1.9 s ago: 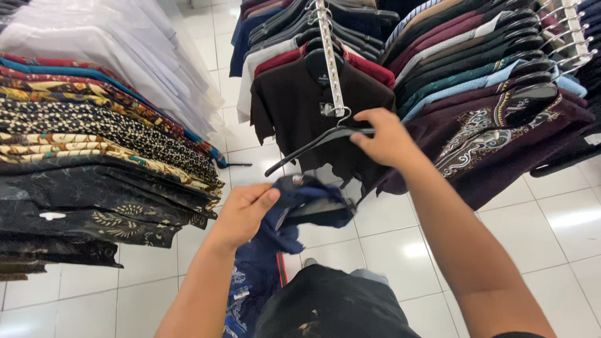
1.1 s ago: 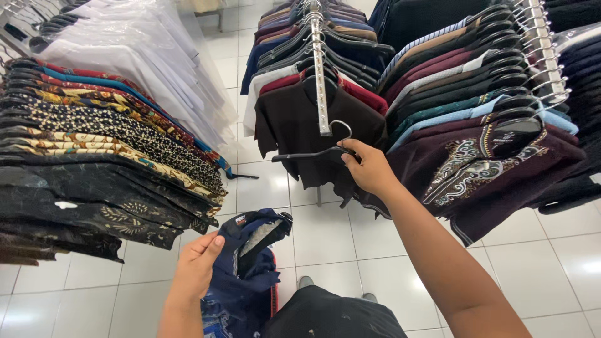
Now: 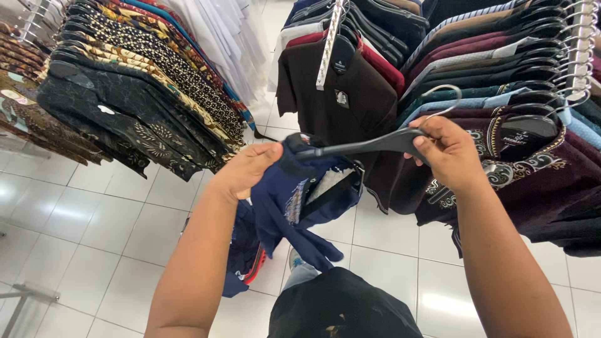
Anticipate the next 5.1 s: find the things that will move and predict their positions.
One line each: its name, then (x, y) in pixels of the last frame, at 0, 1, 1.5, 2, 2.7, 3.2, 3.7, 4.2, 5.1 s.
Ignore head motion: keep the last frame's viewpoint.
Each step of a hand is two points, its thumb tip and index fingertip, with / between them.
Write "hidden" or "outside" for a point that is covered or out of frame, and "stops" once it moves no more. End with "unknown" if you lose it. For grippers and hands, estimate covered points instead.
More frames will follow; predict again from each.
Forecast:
black plastic hanger with metal hook: (406, 140) (355, 117) (302, 114) (277, 91) (275, 82) (303, 82) (346, 121) (334, 120) (334, 121)
navy shirt with black collar and placket: (299, 197) (305, 155) (289, 154) (271, 151) (292, 151) (332, 137) (342, 166) (338, 176) (335, 153)
left hand: (286, 149)/(294, 153) (255, 138)/(245, 132) (277, 118)/(287, 95) (262, 107)/(257, 86) (275, 99)/(262, 84) (309, 90)/(287, 80) (328, 132)/(331, 112) (324, 133)/(320, 114) (213, 188)/(210, 188)
right hand: (415, 141)/(413, 129) (347, 116)/(351, 114) (294, 119)/(298, 111) (305, 132)/(309, 118) (332, 155)/(322, 141) (348, 176)/(340, 168) (362, 140)/(364, 119) (336, 120)/(343, 110) (402, 198)/(404, 198)

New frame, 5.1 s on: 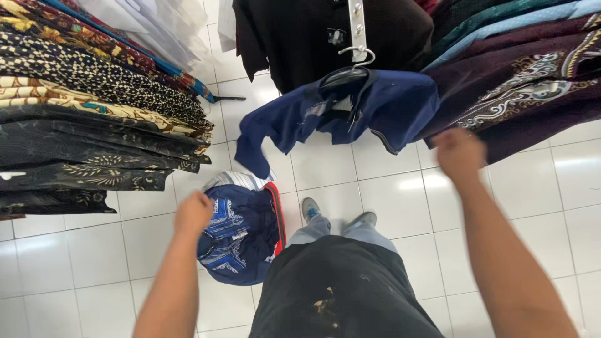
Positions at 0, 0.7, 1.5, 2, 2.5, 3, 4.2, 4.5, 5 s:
navy shirt with black collar and placket: (338, 111) (342, 104) (378, 232) (390, 255) (357, 243) (373, 233) (429, 231) (448, 228) (453, 240)
left hand: (213, 206)/(208, 207) (253, 287)/(254, 288) (367, 270)/(371, 270) (410, 291)/(410, 283) (382, 274)/(386, 277) (387, 266)/(387, 274) (441, 261)/(444, 273) (458, 254)/(461, 267) (461, 253)/(463, 263)
right hand: (437, 144)/(438, 142) (336, 133)/(341, 122) (392, 260)/(389, 253) (418, 272)/(439, 261) (406, 264)/(412, 261) (404, 274)/(409, 275) (455, 260)/(454, 245) (479, 263)/(477, 246) (496, 273)/(495, 274)

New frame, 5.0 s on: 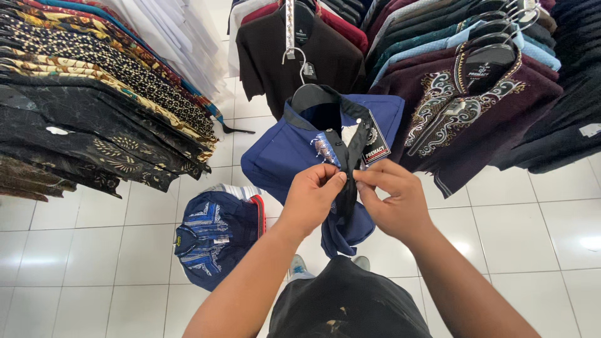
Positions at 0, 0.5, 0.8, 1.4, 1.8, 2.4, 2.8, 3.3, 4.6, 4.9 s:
navy shirt with black collar and placket: (321, 150) (301, 151) (299, 150) (289, 152) (294, 148) (310, 144) (310, 145) (315, 144) (328, 141) (333, 140)
left hand: (344, 180)/(346, 189) (327, 184)/(333, 187) (312, 177)/(315, 186) (307, 194)/(302, 202) (308, 174)/(305, 175) (316, 168)/(317, 174) (324, 169)/(324, 173) (326, 171)/(329, 171) (342, 161)/(350, 170) (352, 166)/(354, 172)
right hand: (360, 186)/(351, 178) (335, 182)/(326, 177) (318, 185)/(318, 176) (325, 168)/(324, 167) (320, 175)/(320, 177) (326, 174)/(329, 174) (338, 176)/(337, 171) (333, 175)/(337, 169) (357, 166)/(355, 162) (363, 166)/(362, 157)

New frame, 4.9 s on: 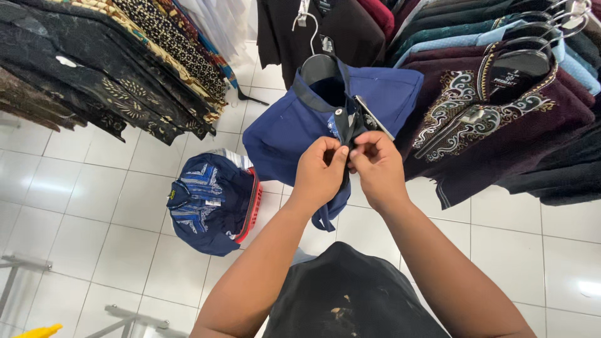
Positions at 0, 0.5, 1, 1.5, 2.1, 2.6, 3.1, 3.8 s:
navy shirt with black collar and placket: (329, 122) (330, 125) (340, 128) (315, 106) (294, 97) (292, 100) (295, 101) (297, 99)
left hand: (341, 153)/(343, 160) (355, 156)/(349, 162) (333, 115)/(341, 110) (316, 114)/(321, 102) (300, 103)/(303, 93) (297, 105)/(302, 102) (298, 112)/(307, 106) (297, 106)/(304, 101)
right hand: (354, 156)/(355, 146) (365, 130)/(369, 124) (372, 122)/(372, 123) (335, 117)/(338, 115) (310, 114)/(315, 110) (309, 122)/(311, 118) (311, 119)/(313, 115) (309, 118)/(316, 117)

